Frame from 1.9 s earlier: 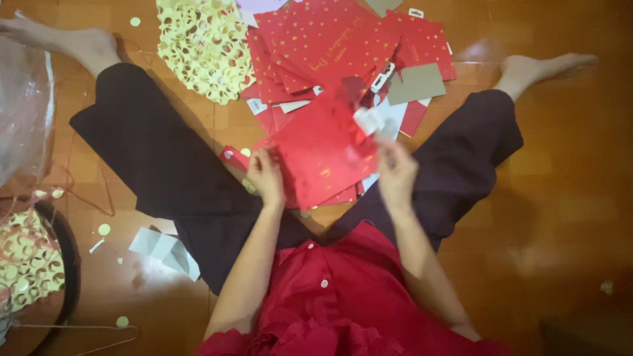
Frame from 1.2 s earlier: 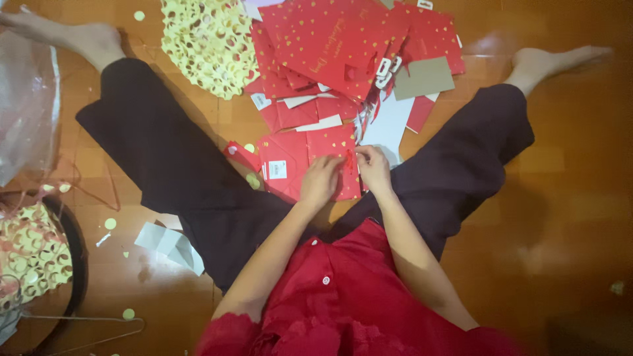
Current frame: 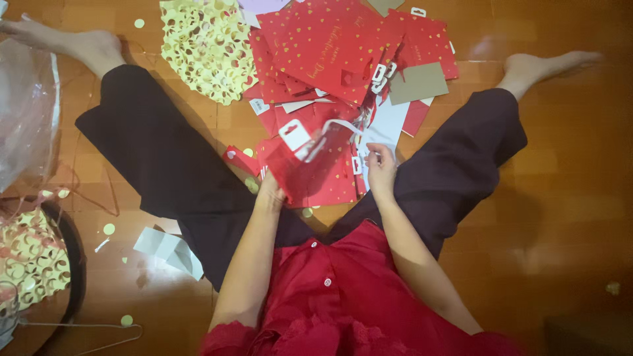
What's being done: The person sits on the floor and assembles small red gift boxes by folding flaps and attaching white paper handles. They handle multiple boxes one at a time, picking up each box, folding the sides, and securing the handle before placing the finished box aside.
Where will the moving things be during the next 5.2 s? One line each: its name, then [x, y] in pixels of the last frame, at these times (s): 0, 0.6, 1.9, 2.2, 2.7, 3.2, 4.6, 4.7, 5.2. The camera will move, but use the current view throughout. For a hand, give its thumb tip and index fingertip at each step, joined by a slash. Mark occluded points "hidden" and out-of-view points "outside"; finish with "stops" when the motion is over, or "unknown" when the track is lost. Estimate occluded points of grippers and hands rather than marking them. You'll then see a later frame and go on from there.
red Valentine gift bag with white ribbon handle: [302, 158] [308, 171] [296, 165] [300, 163] [290, 157] [296, 160] stops
left hand: [292, 153]/[299, 137] [312, 160]/[314, 150] [333, 167]/[333, 161] [318, 147]/[322, 150] [320, 157]/[325, 138] [325, 165]/[326, 166] stops
right hand: [372, 153]/[370, 144] [333, 173]/[343, 148] [342, 173]/[346, 170] [348, 166]/[348, 166] [343, 168]/[345, 161] [345, 161]/[345, 157] [344, 163]/[345, 160] [345, 164]/[346, 161] [341, 163]/[340, 160]

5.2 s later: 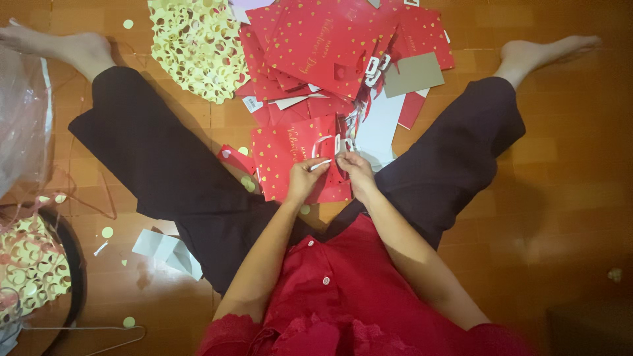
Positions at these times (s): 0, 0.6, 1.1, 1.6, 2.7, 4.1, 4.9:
small red gift tag with heart: [236, 159] [236, 159] [236, 159] [236, 159] [244, 154] [339, 178] [335, 179]
left hand: [326, 165]/[326, 159] [325, 162]/[325, 157] [320, 161]/[323, 161] [320, 160]/[321, 160] [246, 157]/[240, 149] [312, 175]/[311, 167] [332, 169]/[330, 166]
right hand: [339, 160]/[338, 157] [335, 162]/[337, 160] [335, 164]/[336, 162] [339, 155]/[345, 144] [329, 167]/[331, 164] [346, 167]/[347, 159] [337, 169]/[339, 158]

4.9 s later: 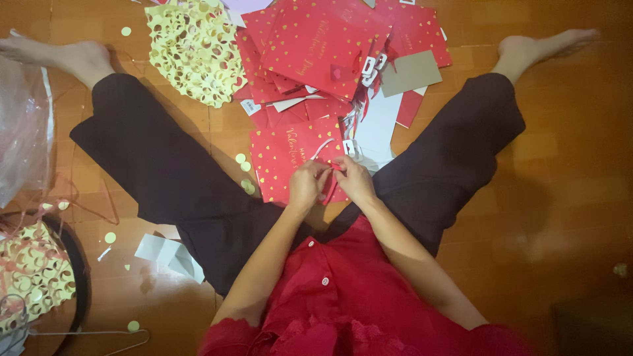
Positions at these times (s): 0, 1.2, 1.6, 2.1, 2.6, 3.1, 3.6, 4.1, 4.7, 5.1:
red Valentine gift bag with white ribbon handle: [296, 160] [297, 160] [296, 158] [296, 158] [290, 162] [290, 162] [283, 154] [301, 168] [285, 155] [315, 76]
small red gift tag with heart: [330, 182] [332, 177] [331, 176] hidden hidden hidden hidden hidden hidden [354, 109]
left hand: [329, 171]/[326, 168] [331, 170]/[330, 166] [330, 164]/[328, 162] [328, 169]/[325, 163] [339, 167]/[323, 163] [330, 166]/[319, 155] [323, 165]/[315, 165] [340, 184]/[333, 182] [316, 162]/[315, 158] [295, 164]/[295, 160]
right hand: [335, 171]/[336, 160] [351, 164]/[350, 161] [345, 166]/[344, 161] [338, 169]/[338, 170] [337, 176]/[337, 172] [342, 163]/[340, 161] [380, 142]/[375, 138] [341, 162]/[337, 161] [339, 166]/[345, 147] [387, 109]/[396, 95]

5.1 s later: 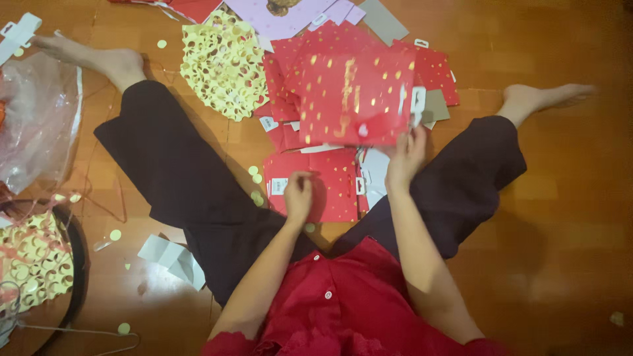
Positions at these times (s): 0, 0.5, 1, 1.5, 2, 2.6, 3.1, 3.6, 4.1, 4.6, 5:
red Valentine gift bag with white ribbon handle: [357, 98] [359, 80] stops
red Valentine gift bag with red ribbon handle: [315, 186] [315, 186] [309, 184] [306, 186] [303, 185] [355, 114] [335, 134] [316, 175] [313, 180] stops
small red gift tag with heart: [369, 132] [355, 112] stops
small red gift tag with heart: hidden hidden hidden hidden hidden [311, 184] [323, 197] [334, 193] [327, 185] [321, 184] [320, 186]
left hand: [307, 178]/[308, 175] [331, 198]/[327, 187] [332, 199]/[328, 184] [313, 178]/[314, 176] [309, 177]/[310, 174] [310, 177]/[291, 165] [320, 204]/[315, 187] [336, 194]/[333, 187] [332, 188]/[331, 169] [336, 192]/[332, 173] [354, 205]/[341, 174]
right hand: [401, 134]/[410, 121] [363, 173]/[365, 167] [349, 180]/[353, 171] [336, 191]/[337, 186] [333, 192]/[337, 182] [394, 139]/[403, 122] [369, 154]/[373, 140] [355, 174]/[353, 170] [362, 177]/[362, 173] [389, 164]/[388, 158] [374, 172]/[376, 170]

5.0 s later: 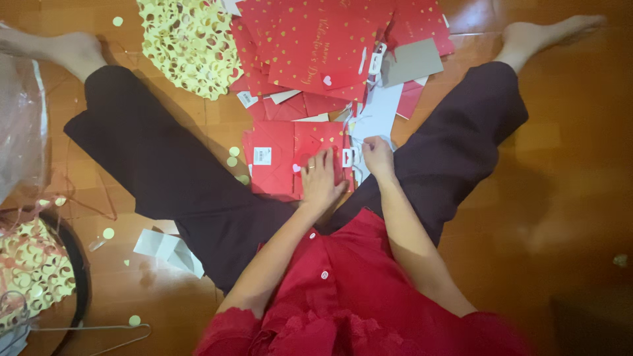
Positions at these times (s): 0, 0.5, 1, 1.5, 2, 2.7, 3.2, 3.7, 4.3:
red Valentine gift bag with red ribbon handle: [298, 159] [298, 158] [297, 156] [294, 157] [293, 157] [291, 158] [296, 146] [290, 133] [293, 159]
small red gift tag with heart: [309, 165] hidden hidden hidden hidden hidden [255, 151] [305, 166] [317, 168]
left hand: [345, 182]/[330, 151] [315, 164]/[318, 159] [295, 158]/[299, 159] [301, 154]/[311, 159] [308, 174]/[307, 151] [308, 168]/[294, 150] [241, 138]/[244, 140] [292, 150]/[293, 154] [311, 154]/[310, 153]
right hand: [366, 145]/[367, 143] [364, 141]/[364, 138] [343, 151]/[346, 121] [331, 162]/[327, 142] [337, 163]/[334, 152] [336, 166]/[330, 156] [342, 156]/[331, 144] [348, 138]/[348, 147] [352, 148]/[354, 141]

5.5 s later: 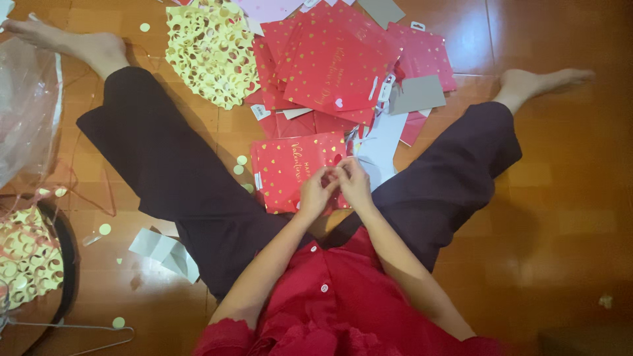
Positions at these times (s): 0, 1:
left hand: [337, 184]/[331, 174] [312, 164]/[314, 170]

